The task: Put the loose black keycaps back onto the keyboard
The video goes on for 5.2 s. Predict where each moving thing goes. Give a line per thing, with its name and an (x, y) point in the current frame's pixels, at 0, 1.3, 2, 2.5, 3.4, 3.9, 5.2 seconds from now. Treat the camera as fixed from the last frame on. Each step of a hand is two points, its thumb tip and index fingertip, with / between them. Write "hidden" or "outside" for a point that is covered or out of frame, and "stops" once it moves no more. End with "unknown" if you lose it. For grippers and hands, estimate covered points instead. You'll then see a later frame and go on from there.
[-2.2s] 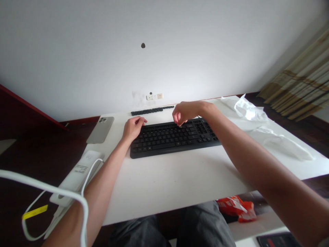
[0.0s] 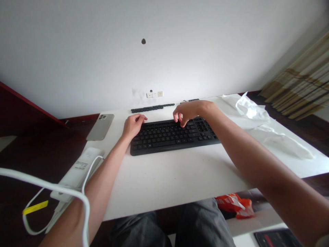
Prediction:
black keycap: hidden hidden hidden hidden (161, 107) (167, 112) (176, 125)
right hand: (183, 128)/(176, 122) (169, 94)/(178, 104) (162, 103)/(172, 112) (166, 112)/(166, 113) (163, 113)/(162, 107) (169, 113)/(167, 114) (178, 127)/(174, 125)

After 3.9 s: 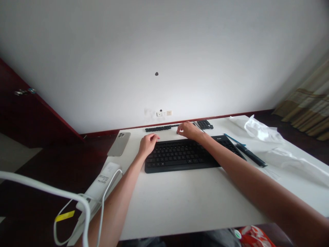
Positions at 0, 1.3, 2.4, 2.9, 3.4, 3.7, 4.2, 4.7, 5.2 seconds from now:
black keycap: (178, 132) (187, 145) (188, 146) hidden hidden hidden hidden hidden hidden
right hand: (180, 133)/(178, 134) (189, 147)/(185, 145) (191, 148)/(184, 145) (180, 109)/(189, 116) (177, 116)/(187, 121) (174, 123)/(183, 128) (172, 126)/(180, 132) (171, 130)/(169, 125) (174, 134)/(171, 123)

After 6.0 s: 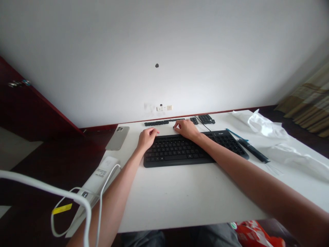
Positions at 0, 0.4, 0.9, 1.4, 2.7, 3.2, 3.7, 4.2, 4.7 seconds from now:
black keycap: (174, 127) (178, 128) (182, 137) (183, 140) hidden hidden hidden hidden hidden
right hand: (177, 128)/(175, 128) (181, 129)/(177, 129) (184, 138)/(181, 137) (184, 142)/(183, 140) (197, 83)/(208, 99) (173, 114)/(184, 121) (166, 128)/(177, 134) (161, 135)/(172, 139) (171, 126)/(168, 121)

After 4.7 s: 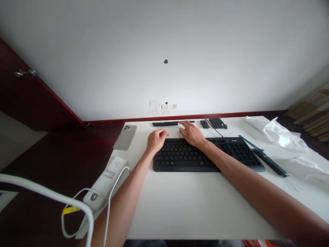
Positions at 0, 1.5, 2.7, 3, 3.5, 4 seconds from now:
black keycap: hidden hidden (178, 129) (184, 127) (192, 142) (190, 144)
right hand: (181, 129)/(178, 123) (179, 125)/(173, 122) (179, 131)/(173, 122) (186, 129)/(181, 125) (194, 144)/(190, 141) (193, 145)/(189, 143)

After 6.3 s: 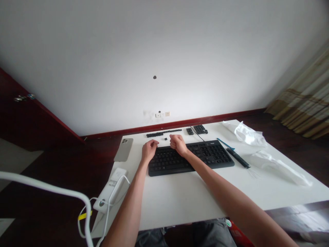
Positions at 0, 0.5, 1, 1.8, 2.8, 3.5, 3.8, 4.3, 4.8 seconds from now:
black keycap: (166, 139) (166, 139) (166, 139) (172, 140) (175, 151) (175, 150) (174, 151) (175, 152) hidden
right hand: (169, 133)/(178, 139) (168, 135)/(177, 140) (168, 136)/(175, 142) (174, 142)/(170, 139) (178, 151)/(174, 153) (178, 151)/(173, 151) (178, 151)/(173, 151) (177, 151)/(174, 153) (177, 148)/(177, 148)

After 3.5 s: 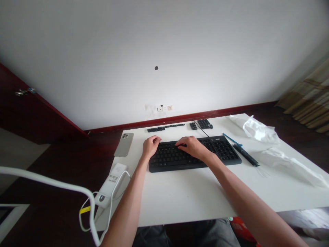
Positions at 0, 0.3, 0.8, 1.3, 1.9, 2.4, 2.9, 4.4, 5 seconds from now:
right hand: (180, 147)/(175, 147) (180, 147)/(175, 147) (179, 147)/(176, 149) (179, 144)/(179, 144) (170, 115)/(182, 124) (181, 125)/(192, 131) (181, 139)/(190, 141) (166, 133)/(161, 128) (167, 134)/(163, 132)

